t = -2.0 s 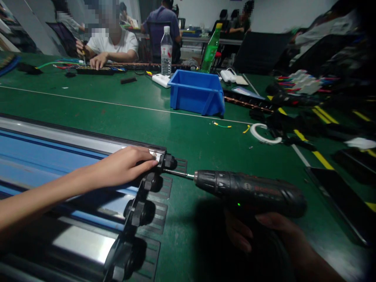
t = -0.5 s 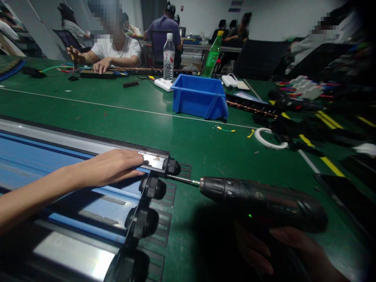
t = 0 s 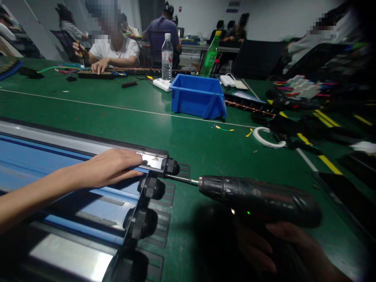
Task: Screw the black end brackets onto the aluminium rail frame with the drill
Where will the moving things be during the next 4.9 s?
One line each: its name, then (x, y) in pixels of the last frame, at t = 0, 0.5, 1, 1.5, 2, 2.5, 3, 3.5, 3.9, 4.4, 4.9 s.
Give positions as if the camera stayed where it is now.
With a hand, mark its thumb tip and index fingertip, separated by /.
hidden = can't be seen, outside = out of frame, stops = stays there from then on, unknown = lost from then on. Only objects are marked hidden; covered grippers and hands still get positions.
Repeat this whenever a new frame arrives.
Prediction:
black cordless drill: (264, 208) (265, 209) (265, 209) (264, 209) (264, 209) (264, 208) (263, 209) (263, 210) (263, 209) (262, 207) (275, 206)
right hand: (269, 225)/(261, 244) (270, 229)/(264, 251) (273, 231)/(257, 249) (274, 233)/(257, 248) unknown

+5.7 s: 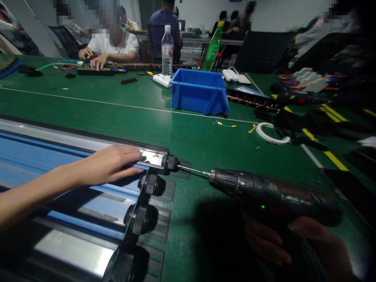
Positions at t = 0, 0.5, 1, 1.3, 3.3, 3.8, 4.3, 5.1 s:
black cordless drill: (279, 204) (274, 201) (271, 199) (270, 199) (253, 180) (248, 179) stops
aluminium rail with black end bracket: (83, 141) (83, 141) (83, 141) (83, 141) (83, 141) (83, 141) (83, 141) (75, 139)
left hand: (140, 171)/(137, 168) (140, 171)/(136, 169) (140, 171)/(142, 168) (140, 171)/(140, 168) (137, 163)/(134, 165) (135, 158)/(130, 161) (135, 155)/(127, 161) (137, 152)/(127, 161)
right hand: (292, 225)/(276, 241) (285, 218)/(271, 230) (280, 209)/(247, 194) (281, 208)/(241, 188) (248, 189)/(248, 211) (225, 189)/(236, 188) (171, 187)/(173, 163) (166, 183)/(167, 161)

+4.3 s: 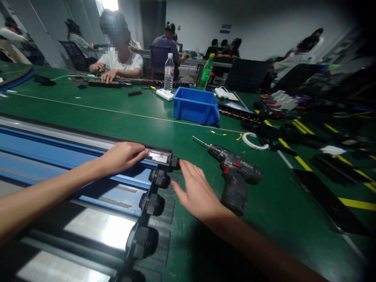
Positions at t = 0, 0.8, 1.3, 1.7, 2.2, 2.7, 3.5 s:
aluminium rail with black end bracket: (85, 139) (92, 141) (94, 141) (96, 141) (98, 141) (83, 141) (83, 141)
right hand: (176, 180)/(177, 161) (172, 177)/(172, 160) (172, 177)/(169, 160) stops

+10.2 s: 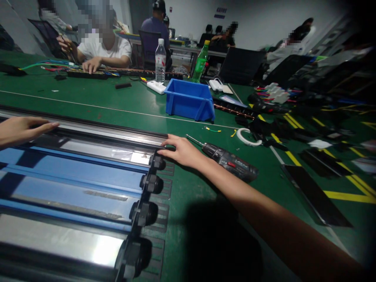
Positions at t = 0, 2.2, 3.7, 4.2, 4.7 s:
bare aluminium rail: (91, 131) (52, 130) hidden (55, 142) (58, 144)
left hand: (56, 126)/(53, 125) (63, 131)/(53, 140) unknown
right hand: (159, 152)/(161, 149) outside unknown

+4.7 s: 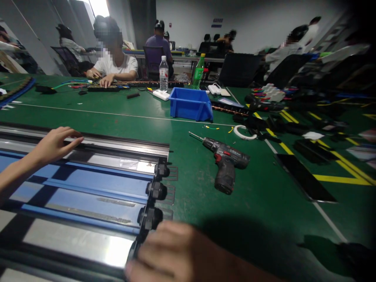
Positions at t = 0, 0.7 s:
left hand: (85, 142)/(83, 141) (145, 180)/(145, 179)

